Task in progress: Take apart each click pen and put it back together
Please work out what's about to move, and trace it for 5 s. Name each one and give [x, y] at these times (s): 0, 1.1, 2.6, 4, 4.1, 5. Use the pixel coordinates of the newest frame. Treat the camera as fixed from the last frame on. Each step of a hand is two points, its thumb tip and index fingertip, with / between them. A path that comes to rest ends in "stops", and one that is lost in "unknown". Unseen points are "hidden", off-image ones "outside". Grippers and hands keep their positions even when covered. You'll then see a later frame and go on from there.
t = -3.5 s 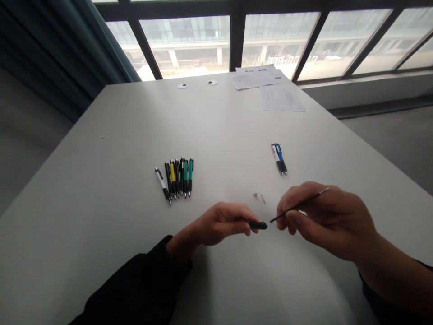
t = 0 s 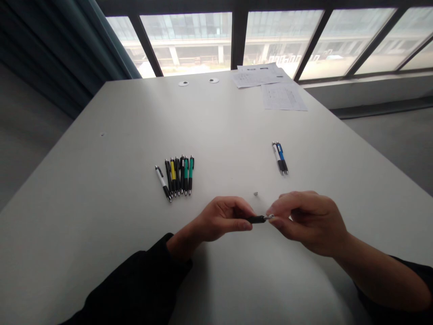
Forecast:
black click pen: [252, 219] [255, 220] [242, 217] [240, 226] stops
small metal spring: [269, 217] [266, 218] [260, 191] hidden hidden hidden
silver pen tip cone: [256, 194] [256, 194] [270, 189] [266, 205] [266, 204] [265, 209]
left hand: [253, 231]/[252, 219] [253, 229]/[256, 221] [245, 210]/[250, 209] [251, 219]/[253, 219] stops
right hand: [268, 221]/[272, 221] [266, 220]/[267, 220] [273, 192]/[267, 189] [264, 205]/[270, 213] [266, 204]/[273, 216] [264, 209]/[275, 214]

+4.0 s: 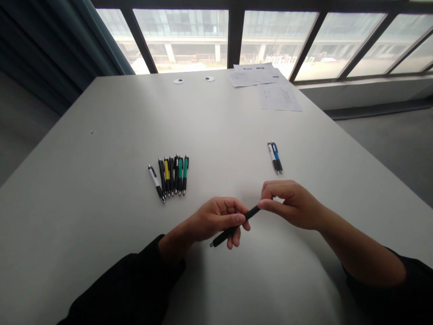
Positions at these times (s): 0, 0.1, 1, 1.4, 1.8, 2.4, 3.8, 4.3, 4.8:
black click pen: [235, 227] [235, 226] [233, 227] [232, 228] [228, 215] [234, 202] [264, 155] [268, 158] [269, 157]
left hand: [246, 219]/[248, 219] [246, 218]/[248, 219] [246, 221]/[248, 221] [246, 225]/[247, 221] [232, 200]/[239, 208] [241, 213]/[225, 157] [229, 189]/[224, 184] [232, 193]/[228, 190] [232, 195]/[228, 191]
right hand: [258, 205]/[265, 213] [261, 204]/[268, 216] [259, 209]/[270, 214] [257, 209]/[274, 218] [256, 196]/[271, 218] [239, 241]/[229, 266] [270, 173]/[272, 182] stops

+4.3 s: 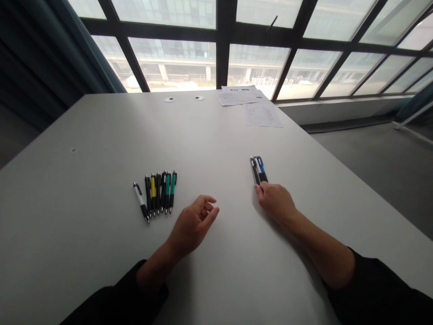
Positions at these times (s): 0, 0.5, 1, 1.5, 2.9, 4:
black click pen: [254, 172] [254, 171] [255, 171] [255, 170] [252, 169] [242, 173]
green click pen: [173, 190] [173, 190] [173, 190] [173, 190] [173, 190] [194, 194]
left hand: [219, 209]/[216, 205] [219, 210]/[216, 206] [219, 211]/[216, 207] [220, 212]/[217, 209] [219, 214]/[218, 212] [189, 201]/[186, 205]
right hand: [258, 186]/[261, 194] [258, 185]/[262, 193] [259, 185]/[262, 195] [258, 185]/[261, 196] [259, 172]/[262, 161] [256, 178]/[256, 168]

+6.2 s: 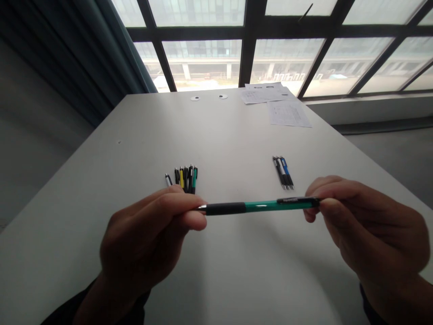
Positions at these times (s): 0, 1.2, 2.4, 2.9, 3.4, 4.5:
green click pen: [260, 206] [234, 210] [252, 224] [251, 225] [249, 226] hidden
silver pen tip cone: [202, 209] [184, 200] [270, 220] [263, 220] hidden hidden
left hand: [205, 218]/[207, 212] [182, 199]/[201, 201] [252, 231]/[250, 242] [246, 228]/[252, 238] [250, 233]/[260, 231] [246, 226]/[245, 237]
right hand: [319, 207]/[314, 207] [286, 227]/[291, 242] [263, 234]/[263, 214] [268, 231]/[263, 223] [268, 230]/[263, 236] [272, 213]/[276, 218]

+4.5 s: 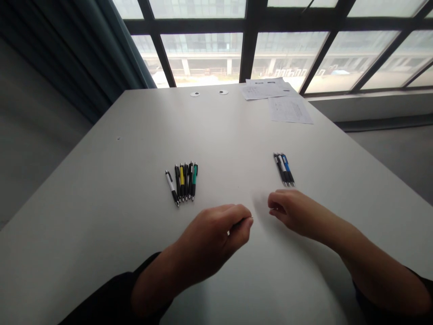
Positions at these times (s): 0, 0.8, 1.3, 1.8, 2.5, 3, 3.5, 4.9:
green click pen: hidden [248, 228] [240, 223] [241, 222] [242, 221] [241, 221] [242, 221] [238, 231]
thin ink refill: hidden [262, 226] [258, 217] [258, 217] [258, 217] [258, 217] [258, 217] [293, 214]
left hand: [247, 222]/[246, 233] [258, 237]/[252, 233] [246, 223]/[249, 229] [245, 222]/[246, 228] [245, 223]/[245, 229] [244, 224]/[245, 229] [244, 223]/[245, 229] [247, 209]/[245, 208]
right hand: [273, 210]/[276, 215] [263, 233]/[264, 233] [286, 212]/[291, 213] [283, 216]/[280, 212] [279, 218]/[287, 223] [281, 218]/[290, 226] [279, 218]/[292, 228] [283, 200]/[293, 210]

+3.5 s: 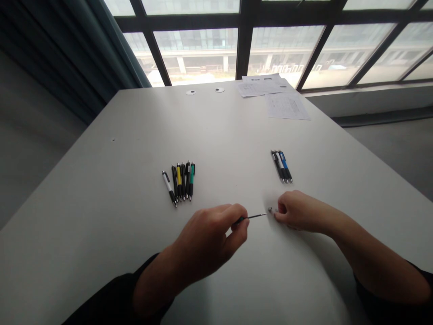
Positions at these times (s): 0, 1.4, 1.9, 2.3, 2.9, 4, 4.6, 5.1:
green click pen: [239, 220] [236, 231] [242, 233] [256, 229] [257, 231] [258, 231] [244, 189] [280, 229]
thin ink refill: [255, 216] [290, 211] [287, 214] [290, 212] [290, 211] [290, 212] [298, 207] [381, 194]
left hand: [242, 222]/[242, 228] [244, 207]/[242, 207] [250, 210]/[243, 207] [257, 204]/[249, 203] [256, 199]/[249, 196] [260, 211]/[243, 218] [247, 193]/[245, 197] [282, 236]/[291, 239]
right hand: [277, 216]/[290, 224] [281, 197]/[291, 207] [281, 201]/[288, 207] [284, 203]/[288, 209] [284, 204]/[295, 216] [284, 206]/[293, 213] [296, 209]/[306, 212] [383, 194]/[389, 189]

